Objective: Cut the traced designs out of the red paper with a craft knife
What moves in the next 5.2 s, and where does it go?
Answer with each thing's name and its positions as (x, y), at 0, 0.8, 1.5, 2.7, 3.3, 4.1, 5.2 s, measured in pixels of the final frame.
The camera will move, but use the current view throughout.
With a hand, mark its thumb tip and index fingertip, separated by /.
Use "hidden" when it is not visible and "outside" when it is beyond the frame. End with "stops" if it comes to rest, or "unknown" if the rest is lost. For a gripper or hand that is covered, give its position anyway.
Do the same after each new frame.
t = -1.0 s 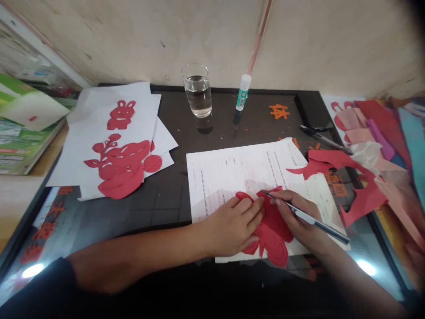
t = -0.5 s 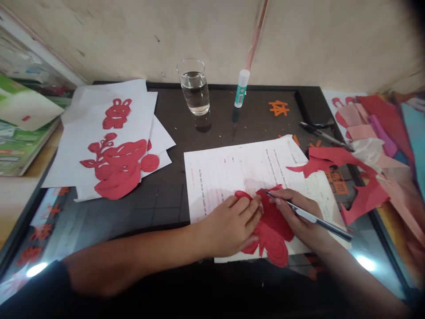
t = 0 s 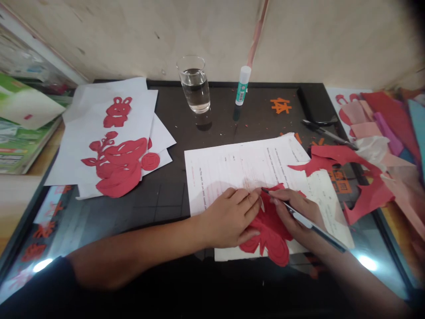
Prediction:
silver and black craft knife: (305, 222) (306, 234) (317, 238) (292, 249) (294, 254) (300, 265) (332, 227)
right hand: (277, 201)/(270, 194) (279, 207)/(272, 202) (284, 208)/(278, 201) (274, 217)/(266, 208) (276, 221)/(269, 216) (278, 227)/(271, 228) (296, 202)/(290, 195)

